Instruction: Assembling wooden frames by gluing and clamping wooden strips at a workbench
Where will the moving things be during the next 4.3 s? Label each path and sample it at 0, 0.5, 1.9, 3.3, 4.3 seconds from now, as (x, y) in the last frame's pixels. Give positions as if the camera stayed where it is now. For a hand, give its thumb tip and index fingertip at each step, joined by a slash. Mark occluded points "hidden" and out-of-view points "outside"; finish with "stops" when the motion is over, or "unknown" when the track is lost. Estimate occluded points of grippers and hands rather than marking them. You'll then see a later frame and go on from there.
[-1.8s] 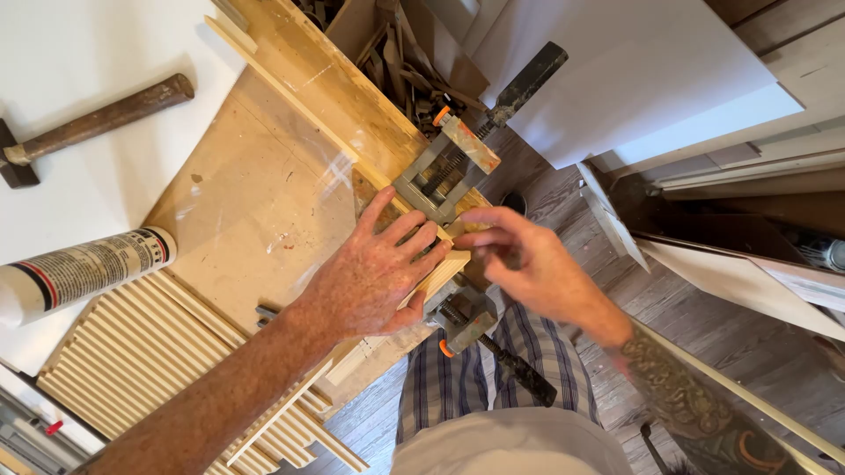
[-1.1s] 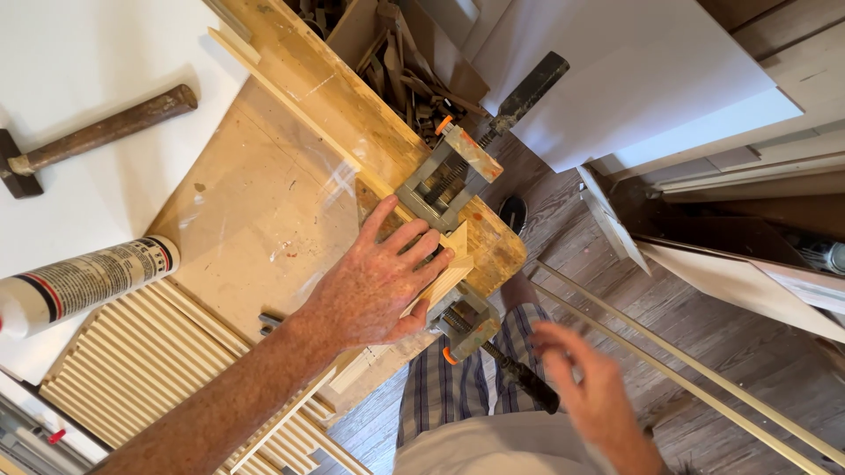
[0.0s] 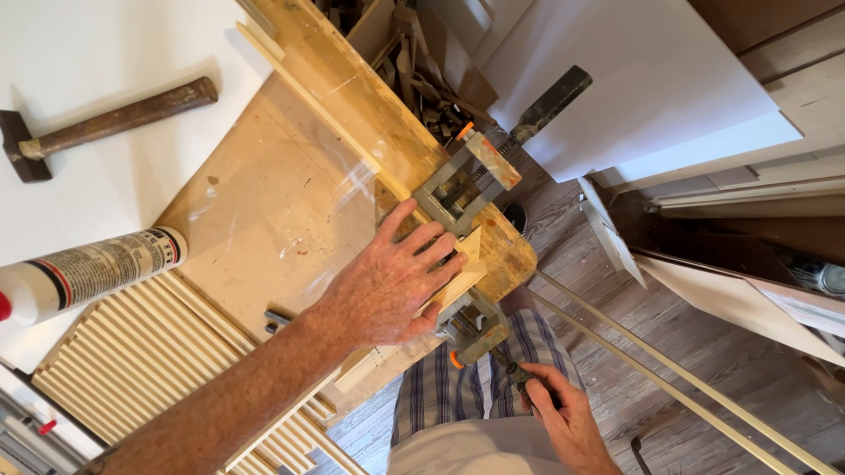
left hand: (438, 311)/(457, 258) (439, 311)/(457, 248) (443, 302)/(459, 252) (441, 310)/(452, 248) (462, 306)/(456, 214)
right hand: (532, 381)/(518, 370) (534, 379)/(518, 367) (499, 257)/(507, 240) (568, 318)/(568, 303) (509, 399)/(537, 387)

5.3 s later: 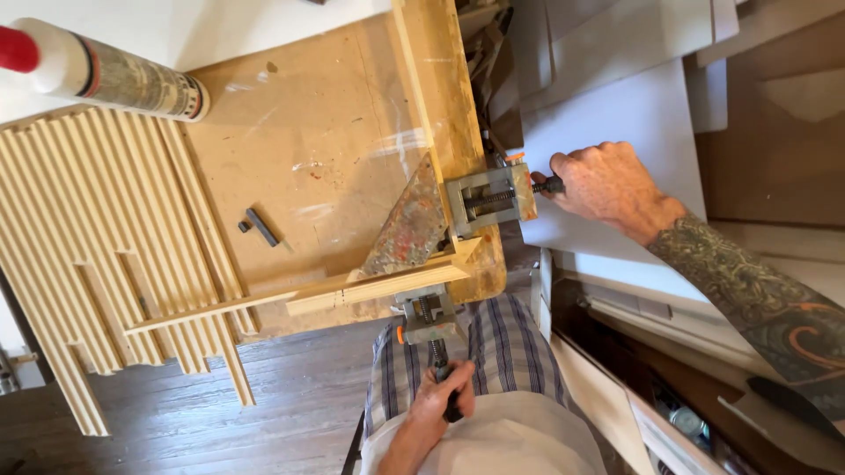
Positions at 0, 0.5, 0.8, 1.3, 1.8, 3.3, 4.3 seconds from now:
black clamp screw handle: (449, 393) (452, 375) (452, 374) (445, 379) (448, 379) (416, 394) (416, 394)
black clamp screw handle: (581, 179) (598, 174) (597, 175) (580, 162) stops
left hand: (475, 366)/(462, 391) (477, 357)/(467, 389) (476, 360)/(464, 389) (468, 358)/(453, 380) (472, 358)/(455, 384) (422, 364)/(419, 346) (249, 219)/(236, 209)
right hand: (547, 190)/(578, 172) (570, 187)/(596, 187) (567, 200)/(599, 191) (481, 297)/(473, 242) (493, 256)/(496, 244) (533, 328)/(535, 306) outside

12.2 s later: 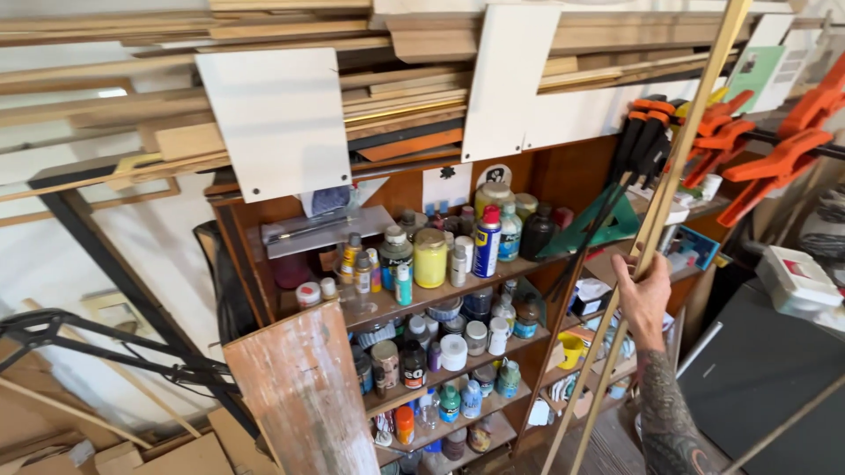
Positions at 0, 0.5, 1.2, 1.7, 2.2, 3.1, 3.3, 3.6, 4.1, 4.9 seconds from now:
right hand: (615, 257)/(642, 246) (636, 279)/(666, 269) outside outside unknown

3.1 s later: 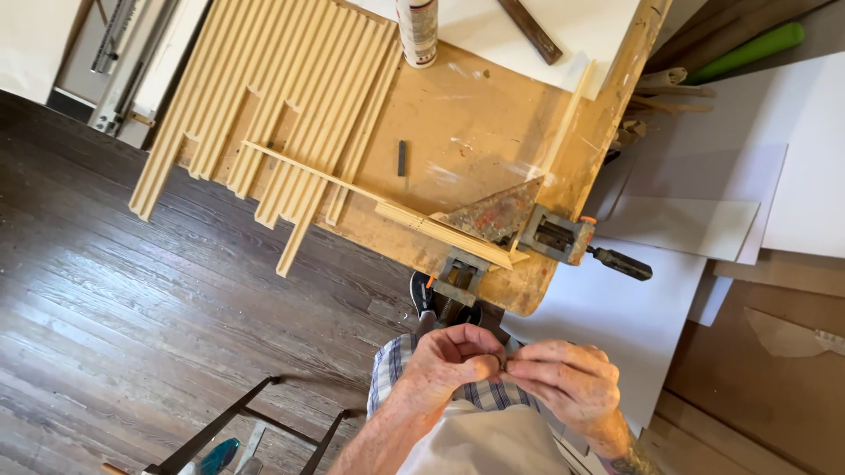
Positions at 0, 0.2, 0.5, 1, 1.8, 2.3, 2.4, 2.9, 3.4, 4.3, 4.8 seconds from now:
short stack of metal V-nails: (504, 363) (483, 335) hidden hidden (398, 229) stops
single metal V-nail: hidden (492, 332) (489, 309) (571, 282) (520, 250) (518, 247) (516, 248) (516, 248) (519, 248) (522, 247) (533, 264)
left hand: (498, 364)/(498, 351) (476, 336)/(475, 327) (413, 287)/(415, 278) (402, 246)/(396, 230) (510, 262)/(508, 239) (514, 263)/(508, 241) (514, 265)/(508, 243) (484, 276)/(480, 258) (486, 276)/(482, 259) (492, 274)/(493, 253) (533, 274)/(528, 261)
right hand: (510, 377)/(511, 365) (497, 338)/(492, 330) (496, 317)/(490, 314) (570, 286)/(566, 282) (529, 250)/(523, 242) (522, 247)/(516, 243) (521, 248)/(517, 244) (524, 248)/(520, 245) (525, 245)/(520, 246) (529, 247)/(523, 244) (542, 266)/(536, 267)

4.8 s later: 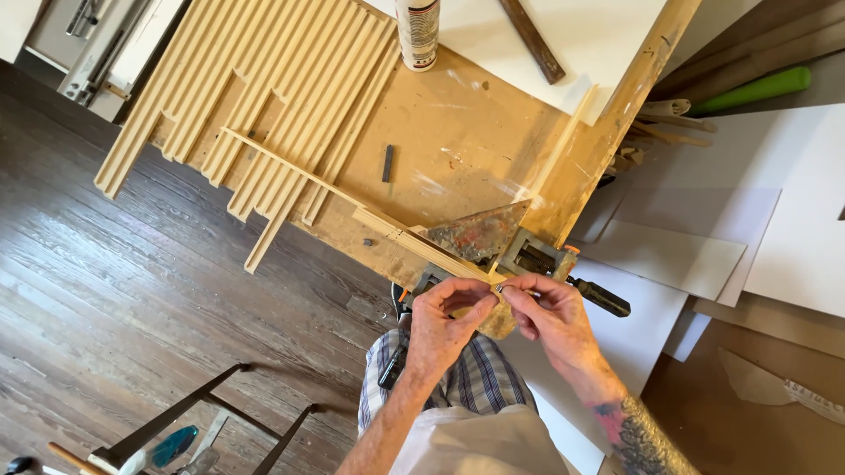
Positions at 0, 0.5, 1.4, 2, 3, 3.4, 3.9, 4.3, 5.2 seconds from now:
black clamp screw handle: (393, 365) (393, 365) (393, 365) (383, 359) (382, 352) (384, 358) stops
single metal V-nail: (499, 289) (483, 302) (468, 174) stops
mitred wooden frame strip: (547, 172) (547, 172) (547, 172) (547, 172) (547, 172) (547, 172) (532, 171) stops
left hand: (496, 301)/(493, 287) (481, 306)/(485, 309) (446, 266)/(477, 251) (458, 249)/(478, 265) (432, 251)/(474, 267) (436, 251)/(477, 269) (431, 257)/(457, 255) (434, 259)/(460, 256) (423, 259)/(471, 266)
right hand: (507, 293)/(501, 292) (488, 308)/(489, 299) (513, 196)/(510, 186) (393, 344)/(368, 339) (388, 335)/(367, 349) (380, 334)/(364, 351) (471, 278)/(472, 277) (473, 279)/(478, 278) (450, 356)/(424, 353)

